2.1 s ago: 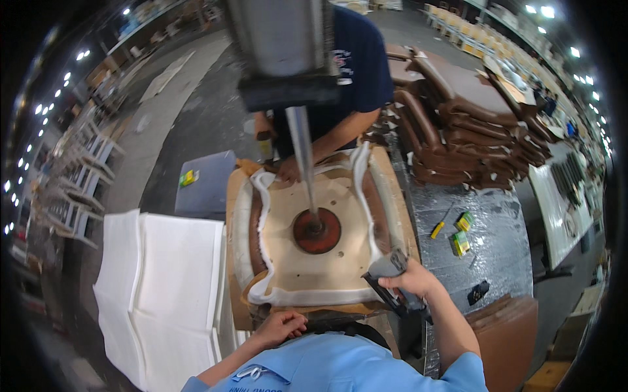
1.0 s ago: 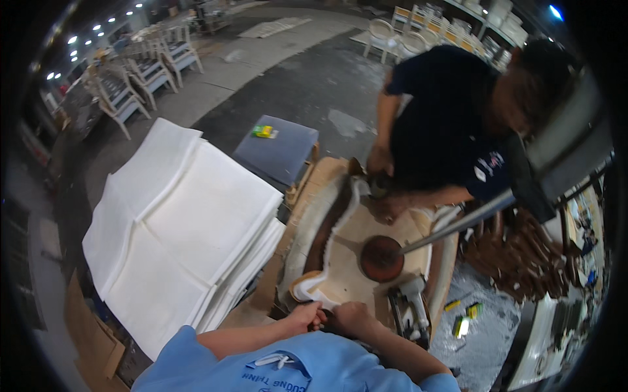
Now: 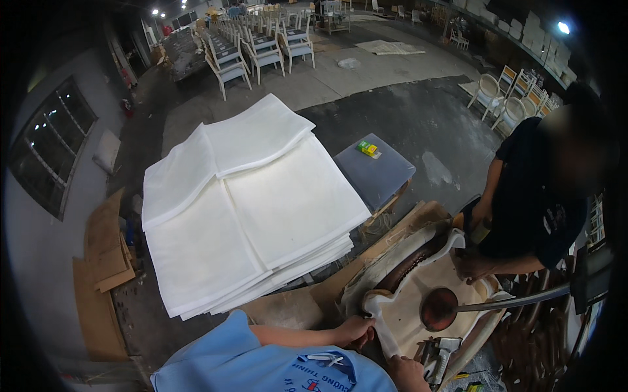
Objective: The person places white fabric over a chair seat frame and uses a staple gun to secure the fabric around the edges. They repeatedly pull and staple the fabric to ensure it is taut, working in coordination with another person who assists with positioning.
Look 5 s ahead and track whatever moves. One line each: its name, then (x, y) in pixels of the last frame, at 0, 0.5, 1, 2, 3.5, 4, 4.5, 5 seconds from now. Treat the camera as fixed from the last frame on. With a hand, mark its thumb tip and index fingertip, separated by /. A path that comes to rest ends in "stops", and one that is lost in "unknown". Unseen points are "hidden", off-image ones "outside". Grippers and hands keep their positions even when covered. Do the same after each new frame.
grey pneumatic staple gun: (440, 357) (440, 357) (440, 357) (441, 352) outside outside outside (438, 383)
left hand: (377, 319)/(371, 338) (391, 339)/(385, 357) (384, 343)/(381, 358) (391, 371)/(394, 367) (407, 371)/(406, 367) (405, 372)/(412, 363) (408, 373)/(411, 369) (416, 373)/(416, 367)
right hand: (386, 365)/(393, 363) (387, 367)/(392, 368) (390, 383)/(393, 383) (432, 353)/(447, 350) outside (404, 391)/(417, 390) outside (425, 381)/(424, 386)

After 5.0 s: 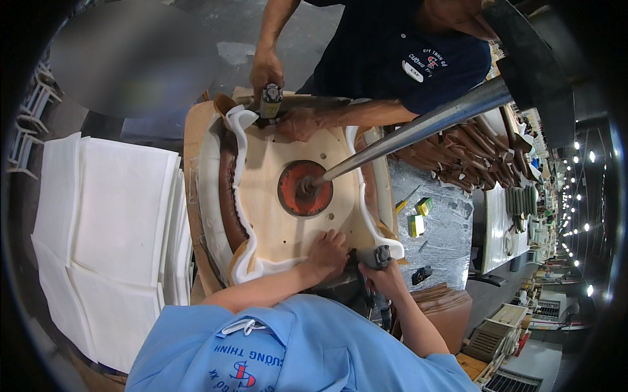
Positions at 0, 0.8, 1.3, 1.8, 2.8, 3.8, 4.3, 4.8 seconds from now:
grey pneumatic staple gun: (375, 262) (372, 261) (370, 261) (370, 261) (358, 275) (340, 281) (333, 272) (328, 270)
left hand: (347, 258)/(341, 252) (343, 257)/(338, 254) (339, 258)/(335, 255) (339, 257)/(337, 255) (287, 275)/(280, 267) (303, 265)/(295, 264) (306, 264)/(300, 262) (306, 263)/(301, 262)
right hand: (360, 266)/(365, 267) (357, 267)/(361, 270) (356, 264)/(360, 265) (354, 265)/(357, 264) (344, 279)/(348, 272) (323, 285)/(328, 279) (316, 276)/(320, 273) (312, 272)/(316, 270)

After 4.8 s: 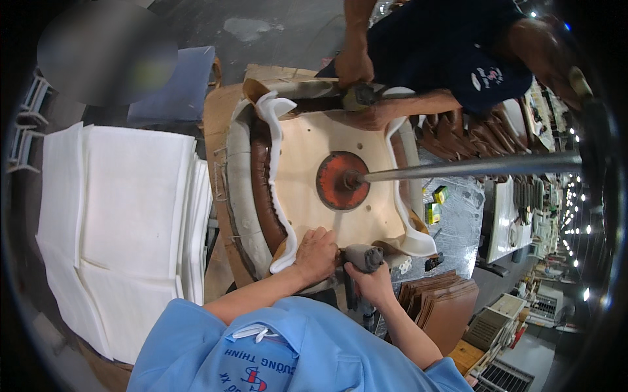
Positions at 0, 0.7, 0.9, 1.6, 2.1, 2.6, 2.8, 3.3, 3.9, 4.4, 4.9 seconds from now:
grey pneumatic staple gun: (361, 262) (397, 264) (393, 257) (389, 253) (388, 254) (387, 255) (382, 252) (381, 256) (378, 255) (378, 256) (385, 267)
left hand: (338, 255)/(332, 253) (368, 251)/(363, 240) (368, 248)/(365, 241) (371, 244)/(367, 238) (364, 245)/(362, 241) (360, 247)/(357, 239) (360, 246)/(356, 239) (355, 243)/(353, 241) (351, 241)/(351, 239) (345, 235)/(350, 235) (349, 239)/(353, 231)
right hand: (347, 265)/(349, 261) (386, 266)/(387, 264) (383, 260)/(385, 259) (378, 256)/(383, 255) (375, 258)/(381, 256) (374, 260)/(379, 257) (370, 258)/(374, 257) (367, 262)/(371, 260) (366, 262)/(369, 260) (364, 262)/(369, 264) (373, 270)/(374, 270)

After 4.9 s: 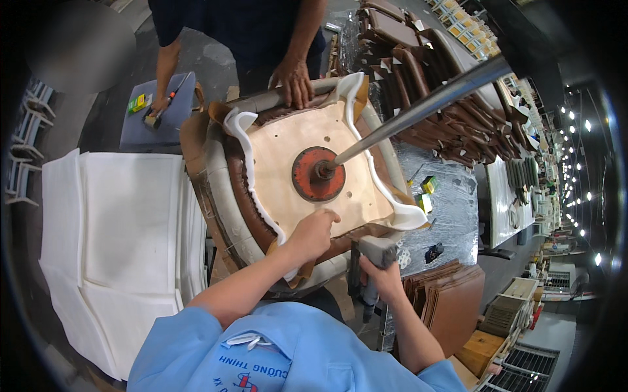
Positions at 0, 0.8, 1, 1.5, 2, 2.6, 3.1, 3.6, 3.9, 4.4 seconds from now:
grey pneumatic staple gun: (375, 257) (414, 252) (416, 240) stops
plywood chair seat with white padding and brown leather cover: (316, 178) (320, 181) (309, 183) (302, 180) (314, 181) (311, 184) (320, 186) (327, 188) (267, 60) (267, 60)
left hand: (332, 231)/(336, 224) (331, 273)/(340, 247) (327, 276)/(337, 250) (316, 282)/(330, 255) (335, 274)/(335, 252) (339, 276)/(338, 252) (339, 280)/(341, 264) (336, 276)/(341, 269) (344, 272)/(348, 266) (368, 258)/(371, 253)
right hand: (360, 258)/(363, 259) (412, 248)/(421, 245) (417, 242)/(426, 234) (410, 222)/(418, 217) (393, 208)/(404, 199) (405, 203)/(408, 198) (398, 208)/(406, 200) (400, 209)/(405, 200) (392, 210)/(403, 198) (412, 244)/(411, 239)

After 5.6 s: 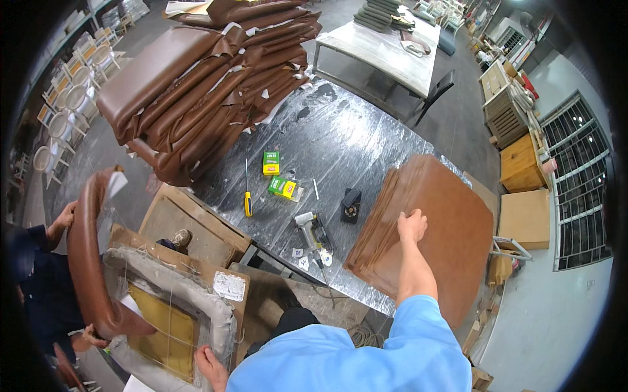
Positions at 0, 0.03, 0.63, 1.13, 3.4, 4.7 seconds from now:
brown leather sheet with tan backing: (437, 238) (436, 237) (438, 232) (433, 225) outside outside
left hand: (203, 346)/(204, 345) (202, 345)/(203, 344) (204, 344)/(204, 343) (208, 343)/(207, 341) (231, 356)/(215, 350) outside/(227, 384)
right hand: (405, 216)/(412, 213) (404, 216)/(411, 212) (414, 211)/(411, 212) (429, 200)/(434, 198) unknown

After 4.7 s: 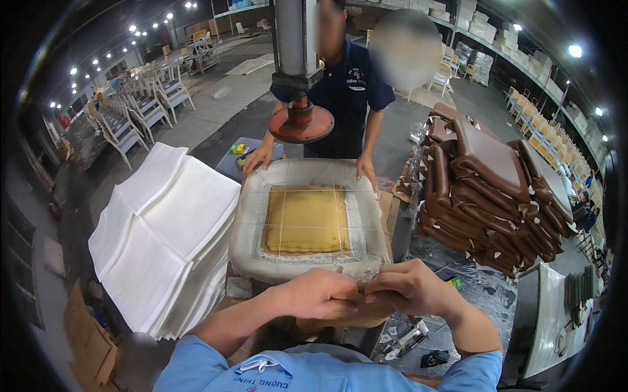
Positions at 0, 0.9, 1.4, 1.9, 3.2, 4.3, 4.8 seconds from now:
brown leather sheet with tan backing: (348, 314) (279, 295) (296, 219) (309, 230) (303, 223) (267, 174) hidden
left hand: (350, 313)/(350, 300) (185, 261)/(186, 255) (233, 164)/(229, 165) (232, 199)/(226, 192) (224, 240)/(226, 247) (130, 232)/(120, 222) (131, 235)/(123, 223)
right hand: (374, 303)/(368, 292) (402, 276)/(400, 269) (374, 157)/(375, 157) (389, 201)/(397, 187) (384, 254)/(389, 253) (249, 190)/(259, 185) (252, 191)/(261, 187)

